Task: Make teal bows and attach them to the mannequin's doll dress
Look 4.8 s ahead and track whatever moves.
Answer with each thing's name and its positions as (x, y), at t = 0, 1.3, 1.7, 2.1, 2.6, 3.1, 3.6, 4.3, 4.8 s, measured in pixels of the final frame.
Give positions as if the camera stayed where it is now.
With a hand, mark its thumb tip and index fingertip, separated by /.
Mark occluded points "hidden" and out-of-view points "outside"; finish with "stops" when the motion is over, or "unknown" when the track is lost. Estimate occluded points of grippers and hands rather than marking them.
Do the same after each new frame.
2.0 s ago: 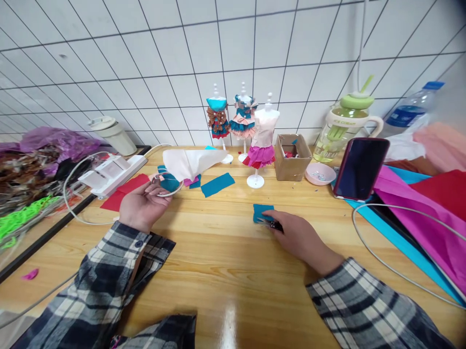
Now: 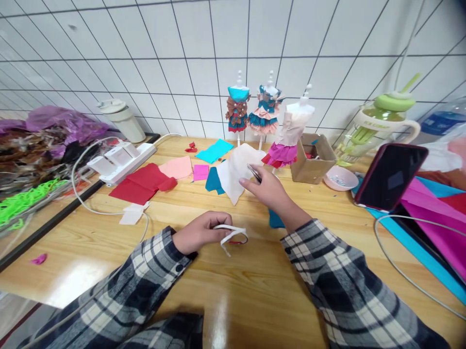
black thread snips: (255, 174) (289, 223) (297, 216) (286, 227) (289, 226) (272, 243) (287, 235) (304, 220) (273, 231)
thin white tape roll: (233, 235) (200, 175) (259, 211) (256, 209) (251, 210) (258, 219) (261, 221) (259, 219) (256, 214)
small teal paper square: (276, 219) (273, 212) (272, 196) stops
large white paper sheet: (237, 171) (219, 176) stops
dark teal paper strip: (214, 180) (237, 186) stops
left hand: (236, 235)/(228, 237) (204, 180)/(200, 167) (261, 229)/(275, 218) (264, 227)/(270, 203) (263, 222)/(250, 192) (261, 240)/(265, 207) (264, 237)/(268, 208) (259, 223)/(251, 234) (255, 218)/(247, 230)
right hand: (241, 181)/(248, 169) (284, 226)/(276, 205) (287, 217)/(278, 213) (269, 230)/(270, 231) (268, 229)/(268, 227) (272, 239)/(265, 235) (274, 233)/(270, 231) (286, 219)/(280, 213) (279, 224)/(272, 243)

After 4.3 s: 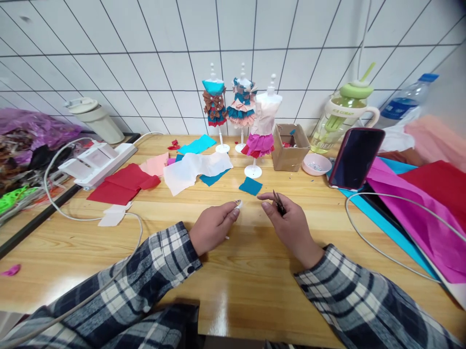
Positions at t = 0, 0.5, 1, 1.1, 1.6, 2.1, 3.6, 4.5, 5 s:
black thread snips: (279, 204) (252, 217) (251, 224) (250, 223) (250, 221) (264, 199) (276, 222) (298, 216) (298, 216)
thin white tape roll: (237, 207) (233, 202) (237, 207) (238, 207) (241, 210) (223, 199) (188, 186) stops
small teal paper square: (250, 186) (250, 186) (250, 186) (250, 186) (250, 186) (250, 186) (249, 197) (246, 206) (248, 209)
left hand: (240, 211)/(234, 222) (235, 206)/(229, 219) (240, 212)/(236, 222) (240, 213)/(236, 223) (242, 217)/(239, 225) (233, 207)/(225, 210) (243, 209)/(243, 209) (244, 219)/(247, 221) (244, 218)/(246, 220)
right hand: (263, 204)/(258, 200) (257, 210)/(253, 228) (253, 215)/(248, 235) (253, 215)/(249, 236) (252, 213)/(252, 233) (264, 202)/(267, 206) (271, 211)/(267, 207) (252, 220)/(250, 222) (253, 217)/(253, 222)

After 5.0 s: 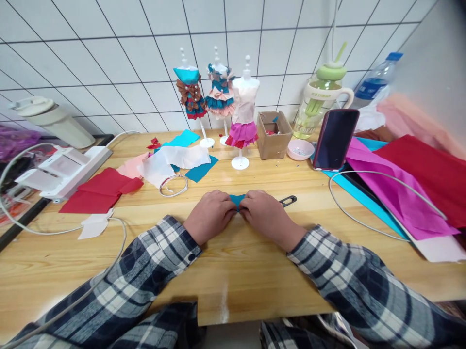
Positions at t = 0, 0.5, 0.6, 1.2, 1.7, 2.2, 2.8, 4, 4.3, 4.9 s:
black thread snips: (285, 202) (285, 202) (285, 202) (285, 202) (285, 202) (285, 202) (285, 202) (285, 202) (274, 207) (262, 203)
left hand: (235, 211)/(237, 212) (234, 210)/(236, 212) (234, 211)/(235, 212) (235, 210)/(235, 211) (235, 210)/(234, 212) (235, 210)/(234, 213) (233, 211)/(236, 212) (231, 204)/(232, 204) stops
right hand: (243, 208)/(244, 213) (243, 208)/(245, 214) (243, 208)/(245, 213) (244, 208)/(246, 212) (244, 208)/(246, 211) (245, 207)/(244, 208) (246, 207)/(241, 206) (273, 189)/(272, 190) (271, 200)/(272, 203) (261, 198)/(260, 202)

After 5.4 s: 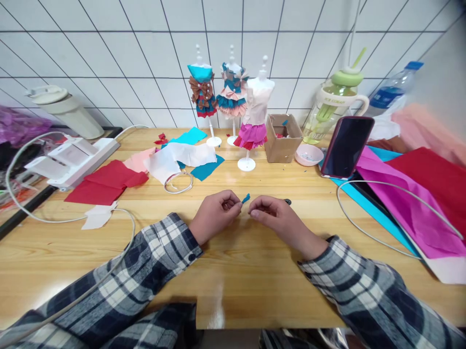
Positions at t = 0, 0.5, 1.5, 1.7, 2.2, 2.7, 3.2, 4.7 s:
right hand: (253, 210)/(252, 212) (250, 205)/(258, 203) (245, 207)/(257, 196) (246, 204)/(258, 196) (247, 201)/(257, 199) (247, 203)/(256, 202) (248, 207)/(246, 206) (248, 208)/(248, 207)

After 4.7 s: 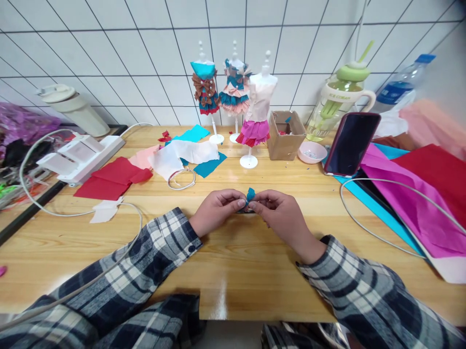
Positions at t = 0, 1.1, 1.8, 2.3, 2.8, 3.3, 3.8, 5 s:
small teal paper square: (250, 196) (252, 197) (248, 202) (250, 202) (249, 202) (248, 206) (248, 207) (245, 198)
right hand: (250, 204)/(249, 203) (250, 204)/(252, 198) (246, 215)/(248, 198) (252, 204)/(255, 203) (251, 210)/(252, 183) (255, 204)/(252, 196) (254, 212)/(248, 199) (254, 212)/(254, 202)

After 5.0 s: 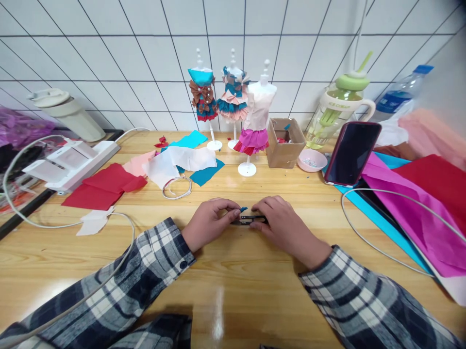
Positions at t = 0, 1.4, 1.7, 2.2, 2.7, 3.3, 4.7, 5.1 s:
black thread snips: (251, 220) (248, 219) (246, 219) (249, 220) (249, 220) (258, 209) (267, 207) (249, 217)
small teal paper square: (242, 209) (240, 210) (239, 209) (243, 211) (242, 210) (241, 211) (248, 217) (239, 201)
tiny teal paper offcut: hidden hidden hidden hidden hidden (257, 197) hidden (275, 208)
left hand: (241, 213)/(241, 214) (240, 213)/(240, 213) (239, 209)/(238, 211) (241, 213)/(241, 213) (241, 213)/(241, 214) (241, 212)/(246, 208) (247, 220)/(246, 220) (238, 205)/(236, 206)
right hand: (252, 223)/(252, 213) (249, 223)/(252, 234) (248, 224)/(251, 233) (249, 221)/(252, 233) (249, 221)/(254, 233) (259, 206)/(258, 220) (257, 208)/(256, 214) (246, 225)/(249, 231)

